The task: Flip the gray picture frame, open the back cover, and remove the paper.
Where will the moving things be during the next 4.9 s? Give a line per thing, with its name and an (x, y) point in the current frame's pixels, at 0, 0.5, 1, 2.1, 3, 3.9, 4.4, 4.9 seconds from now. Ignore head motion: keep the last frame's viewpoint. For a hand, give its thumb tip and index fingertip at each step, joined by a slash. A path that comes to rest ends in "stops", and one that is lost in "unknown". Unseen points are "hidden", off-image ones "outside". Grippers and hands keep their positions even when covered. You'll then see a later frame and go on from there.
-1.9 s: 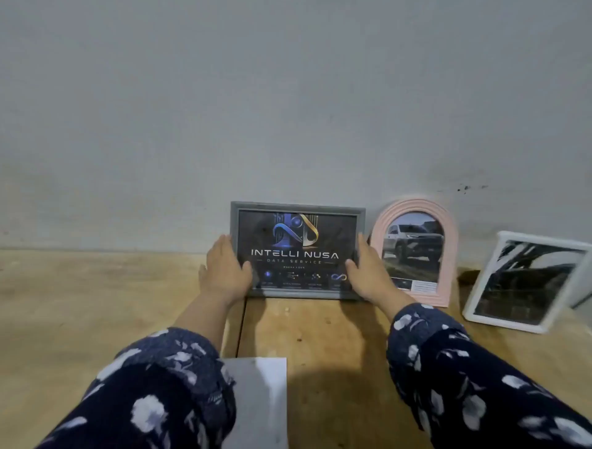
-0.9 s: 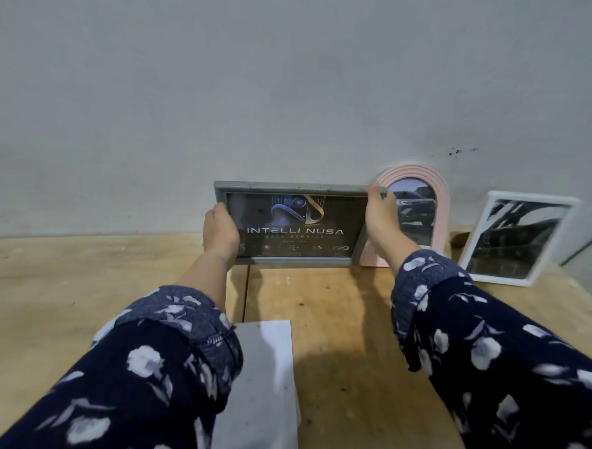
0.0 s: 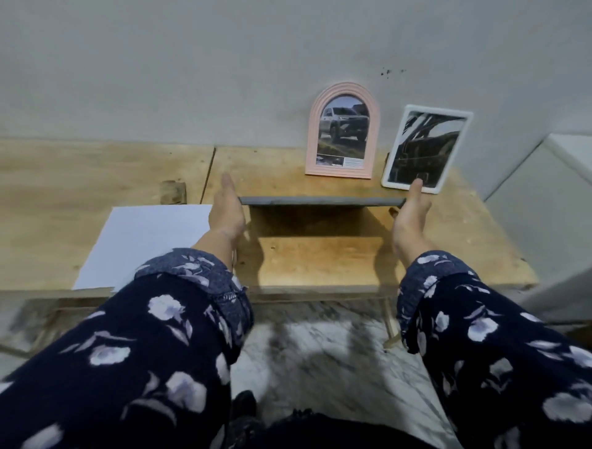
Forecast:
gray picture frame: (322, 201) (319, 234) (312, 238) (317, 237) stops
left hand: (222, 172)/(229, 186) (255, 223)/(237, 236) (343, 247)/(329, 226) (374, 247)/(361, 237) (350, 266)/(333, 232) (341, 270)/(326, 234) (341, 262)/(328, 225) (283, 231)/(303, 207)
right hand: (419, 182)/(413, 191) (400, 236)/(395, 246) (388, 262)/(386, 253) (392, 248)/(388, 236) (389, 248)/(373, 237) (363, 255)/(352, 235) (364, 247)/(351, 238) (378, 237)/(353, 210)

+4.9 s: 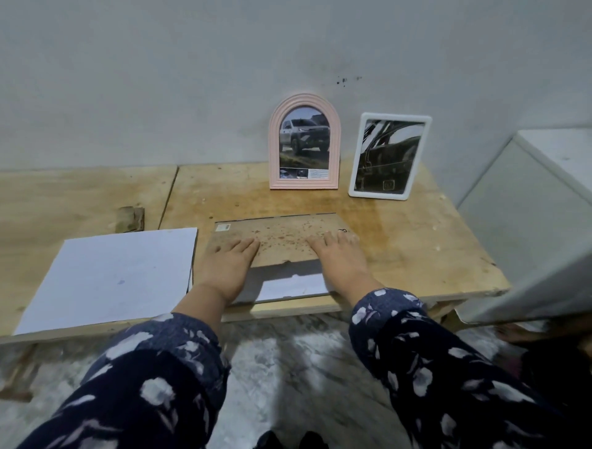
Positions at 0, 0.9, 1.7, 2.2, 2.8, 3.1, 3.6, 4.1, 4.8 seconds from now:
brown speckled backing board: (279, 242) (399, 236) (394, 253) (422, 251) stops
black logo print with white back: (282, 282) (282, 282) (282, 282) (282, 282) (280, 253) (278, 246) (283, 231) (287, 227) (121, 207)
left hand: (235, 258)/(257, 231) (398, 248)/(408, 223) (422, 287)/(405, 253) (325, 274)/(309, 253) (286, 287)/(268, 267) (284, 274)/(268, 270) (238, 258)/(248, 239) (225, 240)/(241, 220) (36, 253)/(67, 237)
right hand: (336, 256)/(309, 229) (480, 250)/(455, 225) (468, 277)/(447, 252) (368, 260)/(350, 254) (316, 271)/(315, 250) (298, 290)/(302, 264) (312, 254)/(303, 251) (338, 239)/(335, 241) (197, 194)/(194, 171)

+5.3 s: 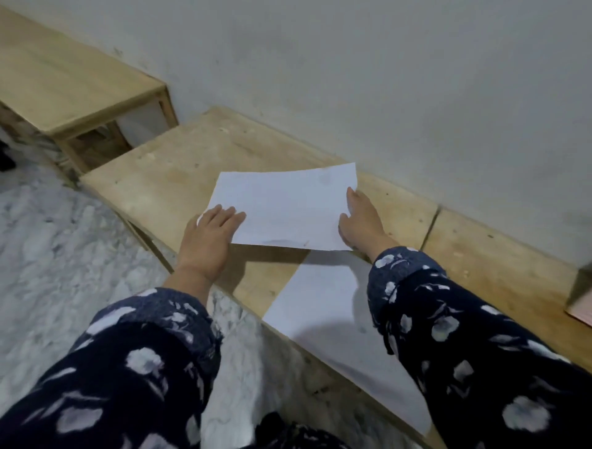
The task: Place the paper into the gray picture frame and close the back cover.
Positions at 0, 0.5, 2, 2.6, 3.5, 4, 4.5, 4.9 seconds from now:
black logo print with white back: (284, 207) (214, 163) hidden hidden hidden hidden hidden hidden
white paper with blue logo: (344, 329) (344, 329) (365, 327) (426, 318) outside outside outside (559, 448)
left hand: (216, 231)/(240, 207) (240, 252)/(238, 229) (327, 272)/(315, 259) (361, 229)/(368, 230) (521, 400)/(521, 379) (520, 439)/(512, 397) outside/(555, 409) outside
right hand: (345, 212)/(352, 187) (283, 207)/(285, 178) (409, 314)/(443, 306) (509, 326)/(524, 304) outside outside outside outside

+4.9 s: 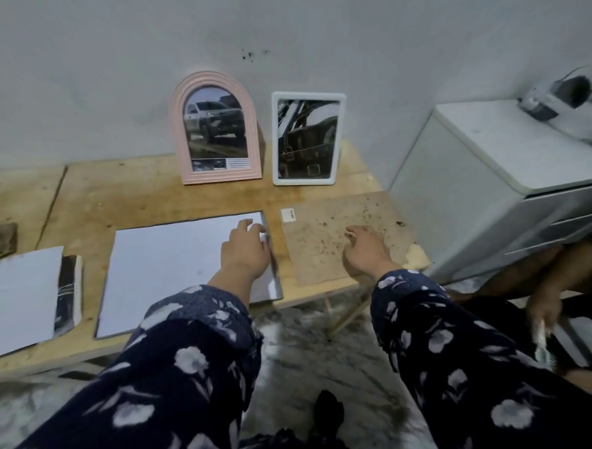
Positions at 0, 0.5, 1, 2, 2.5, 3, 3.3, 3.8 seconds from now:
brown speckled backing board: (344, 237) (324, 244) (325, 229) (220, 255) (219, 258) (213, 261) stops
left hand: (264, 238)/(262, 228) (311, 237)/(295, 230) (298, 211)/(284, 203) (126, 270)/(124, 258) (127, 272)/(126, 263) (141, 279)/(126, 269) (145, 277)/(124, 264) (165, 289)/(127, 261)
right hand: (349, 245)/(348, 227) (396, 228)/(401, 217) (401, 209)/(407, 201) (253, 244)/(258, 229) (249, 248)/(255, 234) (258, 261)/(253, 236) (261, 256)/(258, 242) (260, 256)/(257, 263)

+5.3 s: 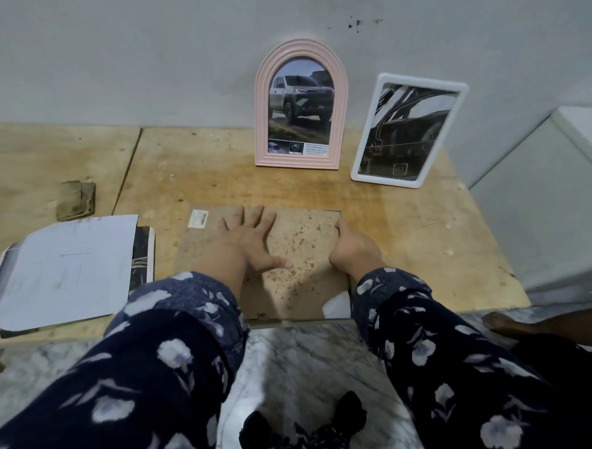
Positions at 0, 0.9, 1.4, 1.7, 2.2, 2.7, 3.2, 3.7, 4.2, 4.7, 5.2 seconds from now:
left hand: (291, 262)/(273, 208) (295, 270)/(275, 211) (248, 237)/(229, 204) (222, 243)/(206, 209) (224, 246)/(207, 213) (222, 268)/(210, 231) (208, 303)/(210, 259) (255, 302)/(248, 258) (284, 302)/(260, 253) (237, 290)/(201, 259) (237, 290)/(202, 261)
right hand: (341, 249)/(337, 221) (309, 255)/(332, 211) (314, 250)/(313, 205) (244, 239)/(250, 207) (226, 248)/(243, 214) (242, 283)/(259, 235) (234, 308)/(249, 248) (297, 297)/(305, 256) (312, 305)/(320, 261) (315, 291)/(335, 261) (317, 292)/(334, 262)

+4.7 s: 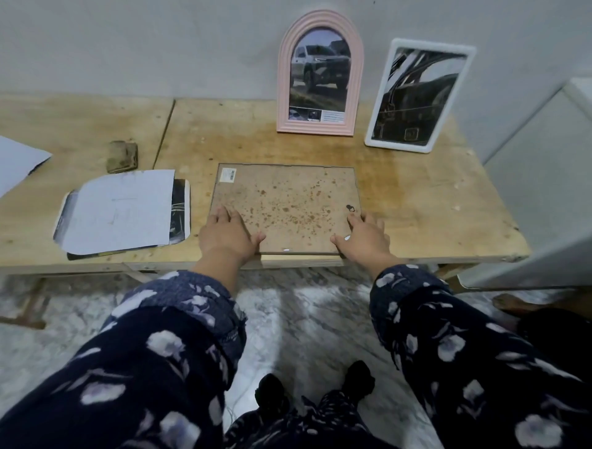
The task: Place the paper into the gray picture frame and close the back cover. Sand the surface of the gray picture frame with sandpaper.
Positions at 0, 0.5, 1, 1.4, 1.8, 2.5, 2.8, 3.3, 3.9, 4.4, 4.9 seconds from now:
gray picture frame: (285, 208) (285, 208) (286, 199) (284, 153) (284, 166) (279, 174) stops
white paper with blue logo: (351, 234) (353, 228) (355, 222) (281, 155) (283, 166) (271, 169) stops
folded brown sandpaper: (122, 156) (122, 156) (122, 156) (122, 156) (122, 156) (122, 156) (122, 156) (119, 159) (122, 154) (195, 129) (258, 139)
left hand: (263, 229)/(231, 203) (262, 229)/(232, 206) (196, 185)/(201, 210) (153, 109)/(198, 123) (202, 115)/(217, 139) (199, 127)/(195, 159) (136, 152)/(133, 162) (85, 177)/(97, 172) (87, 172)/(89, 162) (158, 159)/(147, 144) (247, 201)/(210, 172)
right hand: (331, 233)/(349, 210) (333, 235)/(348, 212) (386, 187)/(361, 214) (419, 129)/(380, 135) (372, 126)/(354, 151) (310, 123)/(317, 129) (217, 132)/(218, 135) (119, 153)/(104, 153) (114, 154)/(117, 160) (197, 115)/(192, 119) (248, 131)/(253, 118)

